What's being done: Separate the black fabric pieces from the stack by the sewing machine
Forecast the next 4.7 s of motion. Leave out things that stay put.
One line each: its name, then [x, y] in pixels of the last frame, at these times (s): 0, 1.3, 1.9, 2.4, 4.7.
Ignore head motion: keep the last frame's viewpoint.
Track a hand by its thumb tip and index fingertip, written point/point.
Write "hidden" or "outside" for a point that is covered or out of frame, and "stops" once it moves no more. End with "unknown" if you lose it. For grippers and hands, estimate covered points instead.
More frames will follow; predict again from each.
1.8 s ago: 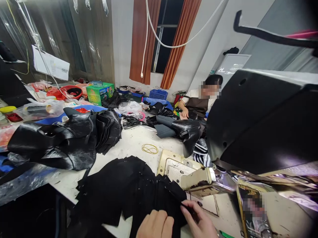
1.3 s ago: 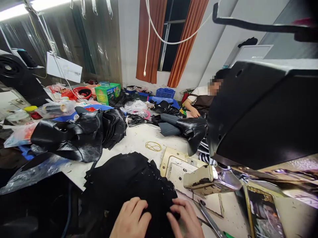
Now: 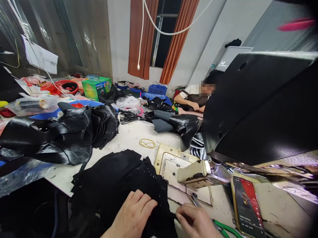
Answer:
bunch of black fabric pieces: [157, 223] [154, 220] [150, 223] [153, 222] outside
left hand: [145, 210]/[156, 204] [144, 211]/[155, 199] [147, 209]/[152, 212] [149, 213]/[153, 211] [146, 232]/[149, 233]
right hand: [176, 211]/[177, 222] [165, 211]/[158, 211] [163, 217]/[155, 219] [155, 228]/[159, 212] [154, 198]/[157, 194]

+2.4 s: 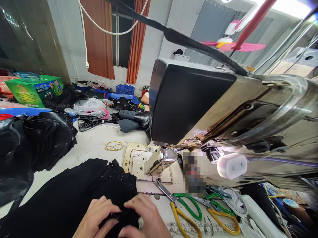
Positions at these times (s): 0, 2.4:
bunch of black fabric pieces: [119, 223] outside
left hand: [115, 216]/[119, 212] outside/[115, 237]
right hand: [123, 227]/[125, 210] [122, 198]/[126, 193]

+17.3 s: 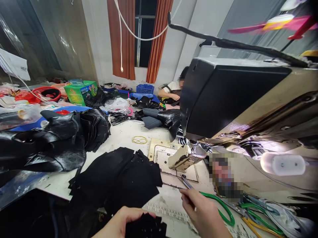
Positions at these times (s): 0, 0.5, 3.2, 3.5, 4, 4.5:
right hand: [180, 198]/[177, 200] [165, 216]/[159, 219] [157, 208]/[151, 213] [159, 195]/[155, 198] [184, 180]/[183, 183] [162, 204]/[151, 211]

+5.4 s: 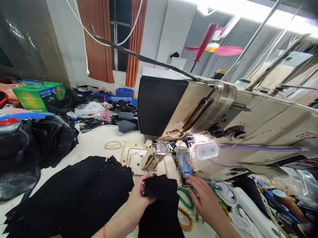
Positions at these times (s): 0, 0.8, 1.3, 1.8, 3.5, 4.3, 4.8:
bunch of black fabric pieces: [160, 208] [149, 191] [144, 182] stops
bunch of black fabric pieces: hidden [112, 193] [111, 194] [113, 202] [113, 214] [112, 207] [114, 207]
left hand: [154, 197]/[150, 176] [103, 181]/[108, 179] [99, 197]/[107, 187] [103, 214]/[107, 201] [102, 218]/[105, 215] [98, 220]/[105, 210] [109, 213]/[113, 214]

